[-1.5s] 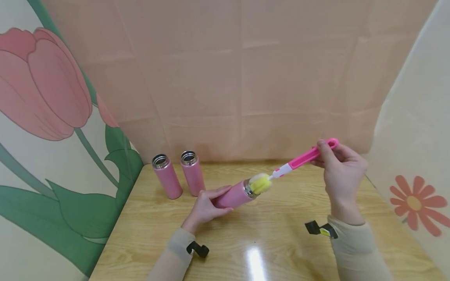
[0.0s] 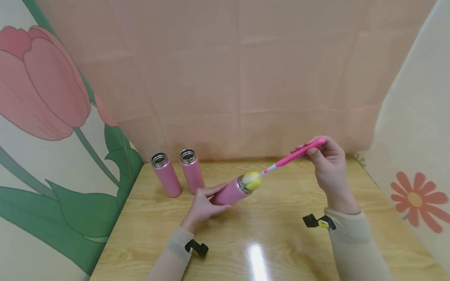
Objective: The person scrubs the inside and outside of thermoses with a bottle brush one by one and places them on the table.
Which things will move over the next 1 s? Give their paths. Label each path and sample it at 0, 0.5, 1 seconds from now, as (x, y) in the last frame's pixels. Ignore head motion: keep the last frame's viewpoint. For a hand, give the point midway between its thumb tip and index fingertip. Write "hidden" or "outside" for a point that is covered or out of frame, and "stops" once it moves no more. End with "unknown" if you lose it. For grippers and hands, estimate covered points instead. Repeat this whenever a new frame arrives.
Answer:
bottle brush with pink handle and yellow sponge: (279, 164) (276, 168) (273, 173)
right hand: (315, 146) (313, 151) (307, 158)

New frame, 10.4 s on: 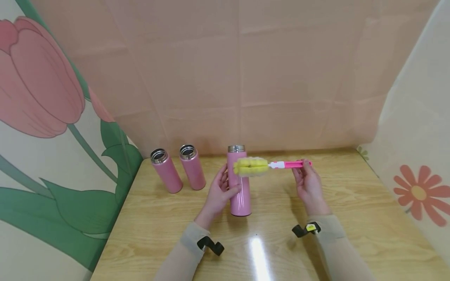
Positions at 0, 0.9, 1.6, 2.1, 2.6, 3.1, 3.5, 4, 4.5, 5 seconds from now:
bottle brush with pink handle and yellow sponge: (280, 165) (281, 161) (281, 163) (281, 165) (278, 163) (278, 159) (278, 163) (278, 171) (278, 177) (278, 182)
right hand: (312, 160) (315, 158) (313, 159) (313, 160) (313, 158) (313, 156) (312, 157) (311, 161) (310, 164) (308, 169)

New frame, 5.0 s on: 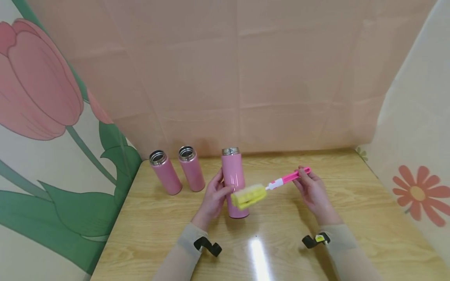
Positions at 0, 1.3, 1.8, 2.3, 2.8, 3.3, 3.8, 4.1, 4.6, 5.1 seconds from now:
pink thermos: (235, 183) (237, 189) (238, 189) (238, 192) (236, 187) (237, 189) (237, 189) (238, 190) (239, 189) (241, 189)
bottle brush with pink handle and yellow sponge: (278, 183) (274, 183) (279, 177) (277, 181) (275, 186) (282, 171) (282, 168) (282, 171) (284, 169) (288, 165)
right hand: (308, 170) (304, 165) (311, 162) (309, 163) (305, 167) (317, 161) (319, 159) (319, 161) (323, 159) (328, 159)

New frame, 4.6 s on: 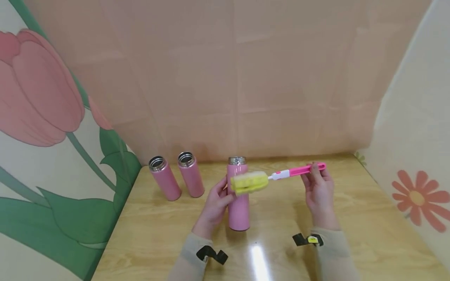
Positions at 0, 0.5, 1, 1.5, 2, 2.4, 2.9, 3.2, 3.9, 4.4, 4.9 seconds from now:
pink thermos: (238, 194) (240, 194) (239, 192) (240, 190) (236, 188) (234, 187) (232, 186) (232, 186) (238, 190) stops
bottle brush with pink handle and yellow sponge: (283, 174) (287, 170) (289, 171) (288, 170) (284, 169) (284, 173) (278, 189) (277, 191) (284, 175) (285, 171) (286, 171)
left hand: (243, 183) (246, 182) (242, 179) (241, 178) (241, 179) (236, 177) (234, 175) (234, 175) (240, 178) (246, 181) (245, 180)
right hand: (322, 164) (327, 163) (327, 165) (327, 164) (323, 163) (322, 164) (312, 170) (309, 172) (321, 167) (324, 166) (324, 166)

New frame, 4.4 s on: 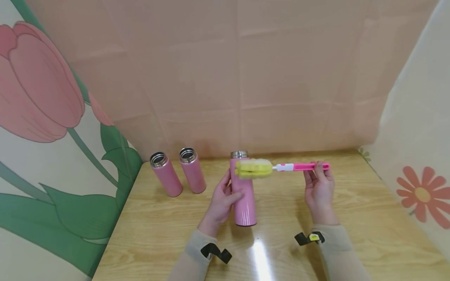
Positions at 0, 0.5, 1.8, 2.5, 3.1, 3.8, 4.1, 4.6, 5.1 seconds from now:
pink thermos: (243, 189) (242, 188) (239, 189) (236, 189) (240, 191) (242, 190) (241, 190) (239, 187) (233, 179)
bottle brush with pink handle and yellow sponge: (288, 167) (288, 167) (284, 173) (279, 182) (284, 175) (284, 169) (286, 165) (285, 167) (281, 174)
left hand: (247, 177) (246, 177) (241, 176) (238, 172) (241, 173) (246, 178) (247, 178) (242, 175) (235, 168)
right hand: (327, 162) (327, 163) (319, 164) (312, 166) (318, 164) (322, 164) (325, 164) (322, 164) (316, 165)

